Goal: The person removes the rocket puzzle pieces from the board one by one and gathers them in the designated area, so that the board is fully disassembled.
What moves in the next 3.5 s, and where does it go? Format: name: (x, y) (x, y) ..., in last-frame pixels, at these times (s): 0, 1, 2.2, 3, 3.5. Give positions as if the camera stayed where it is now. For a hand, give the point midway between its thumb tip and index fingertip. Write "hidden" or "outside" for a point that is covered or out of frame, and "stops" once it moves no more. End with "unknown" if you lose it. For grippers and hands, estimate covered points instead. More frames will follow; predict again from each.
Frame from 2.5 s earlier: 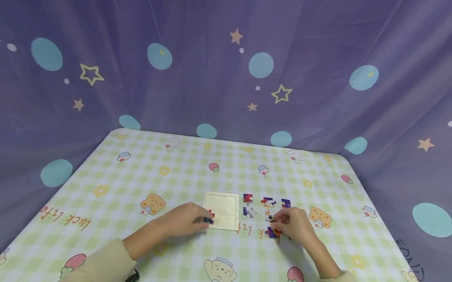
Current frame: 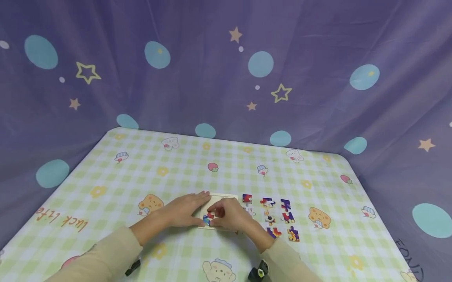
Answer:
blue and red corner puzzle piece: (208, 219) (208, 219) (239, 219) (248, 230) (248, 231)
right hand: (203, 217) (204, 213) (235, 213) (244, 223) (242, 223)

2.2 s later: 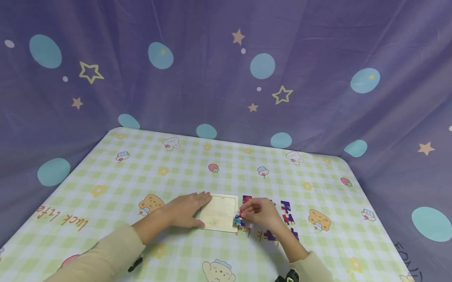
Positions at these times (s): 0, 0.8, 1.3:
blue and red corner puzzle piece: (239, 220) (249, 231) (248, 232)
right hand: (235, 213) (244, 224) (242, 224)

